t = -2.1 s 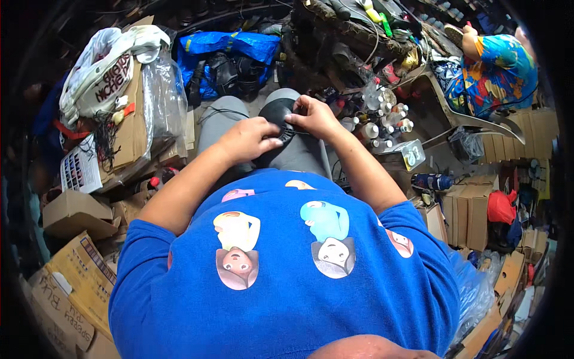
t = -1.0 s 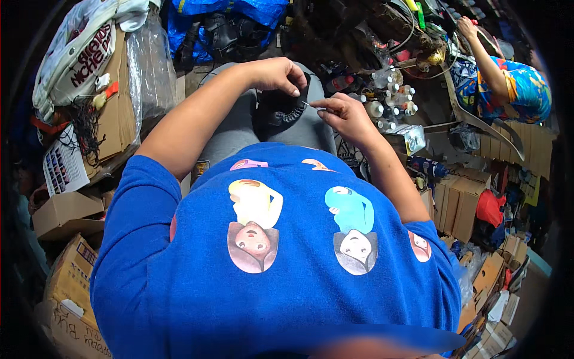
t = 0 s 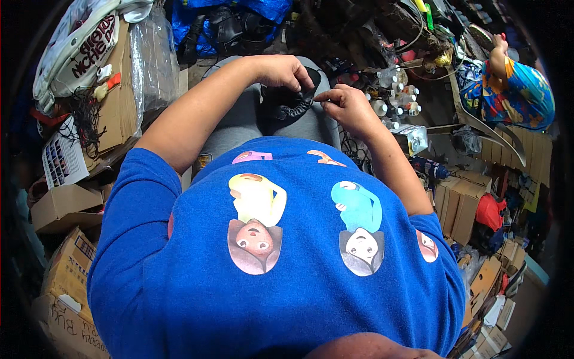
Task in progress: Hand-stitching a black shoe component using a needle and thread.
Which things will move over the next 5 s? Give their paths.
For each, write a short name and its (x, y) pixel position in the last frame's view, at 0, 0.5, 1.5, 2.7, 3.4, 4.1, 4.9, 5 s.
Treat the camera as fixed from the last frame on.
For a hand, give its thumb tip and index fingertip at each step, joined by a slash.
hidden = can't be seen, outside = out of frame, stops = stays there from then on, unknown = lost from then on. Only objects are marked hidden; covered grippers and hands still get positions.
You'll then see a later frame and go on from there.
metal sewing needle: hidden hidden hidden (291, 96) (296, 97) (298, 98) (304, 97) (320, 98)
black thread: (212, 67) (212, 67) (212, 67) (221, 70) (223, 70) stops
left hand: (296, 91)/(310, 87) (296, 91)/(311, 88) (297, 90)/(312, 81) (276, 102)/(282, 97) (278, 96)/(287, 93) (285, 101)/(295, 93) (282, 98)/(281, 94) (286, 97)/(288, 93)
right hand: (327, 107)/(319, 100) (325, 107)/(318, 100) (314, 105)/(309, 98) (318, 115)/(310, 102) (323, 103)/(310, 97) (320, 108)/(309, 97) (321, 106)/(322, 101) (323, 114)/(325, 108)

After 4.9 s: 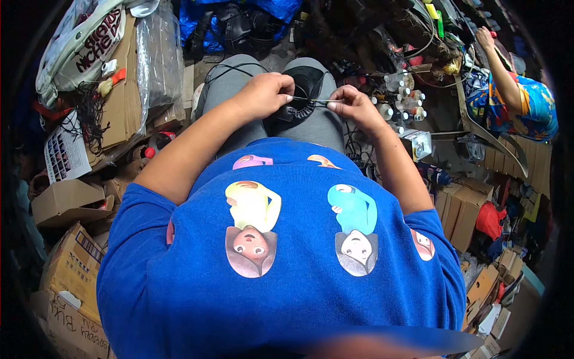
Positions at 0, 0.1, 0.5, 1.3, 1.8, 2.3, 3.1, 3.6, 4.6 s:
black leather shoe upper: (301, 92) (303, 92) (304, 96) (300, 94) (292, 97) (292, 97) (292, 97) (292, 100) (292, 102)
metal sewing needle: (321, 105) (322, 106) hidden hidden hidden hidden hidden (320, 93) hidden
metal sewing needle: (311, 100) (327, 101) (340, 69) (348, 74) (353, 78) hidden hidden hidden hidden
black thread: (233, 68) (234, 67) (238, 69) (234, 69) (249, 72) (259, 78) (249, 95) (324, 100) hidden
left hand: (289, 100)/(288, 96) (293, 99)/(295, 94) (296, 99)/(298, 96) (292, 97)/(294, 94) (216, 77)/(216, 76) (172, 91)/(171, 83) (207, 97)/(204, 98) (302, 95)/(308, 76) (297, 104)/(309, 98)
right hand: (327, 109)/(329, 104) (329, 117)/(331, 111) (347, 83)/(350, 78) (327, 100)/(325, 100) (359, 81)/(358, 85) (368, 117)/(368, 106) (362, 107)/(365, 116) (330, 96)/(326, 88) (322, 106)/(317, 106)

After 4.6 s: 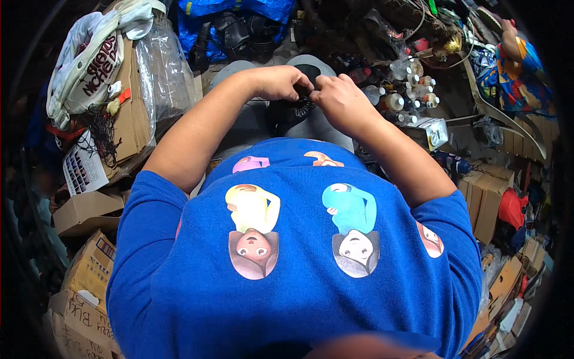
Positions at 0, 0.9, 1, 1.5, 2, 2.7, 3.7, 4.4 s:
metal sewing needle: hidden hidden (324, 100) hidden hidden (319, 92) (315, 91) (313, 92)
black thread: hidden (322, 96) (236, 81) (214, 85) stops
left hand: (299, 102)/(311, 96) (222, 44)/(223, 67) (198, 58)/(197, 80) (291, 115)/(292, 98) (296, 89)/(299, 75) (309, 85)/(309, 74) (304, 89)/(317, 82) (292, 80)/(302, 68)
right hand: (323, 102)/(319, 103) (377, 66)/(372, 82) (382, 77)/(381, 99) (326, 86)/(324, 60) (311, 88)/(320, 81) (331, 102)/(324, 92) (325, 95)/(320, 92) (328, 97)/(318, 91)

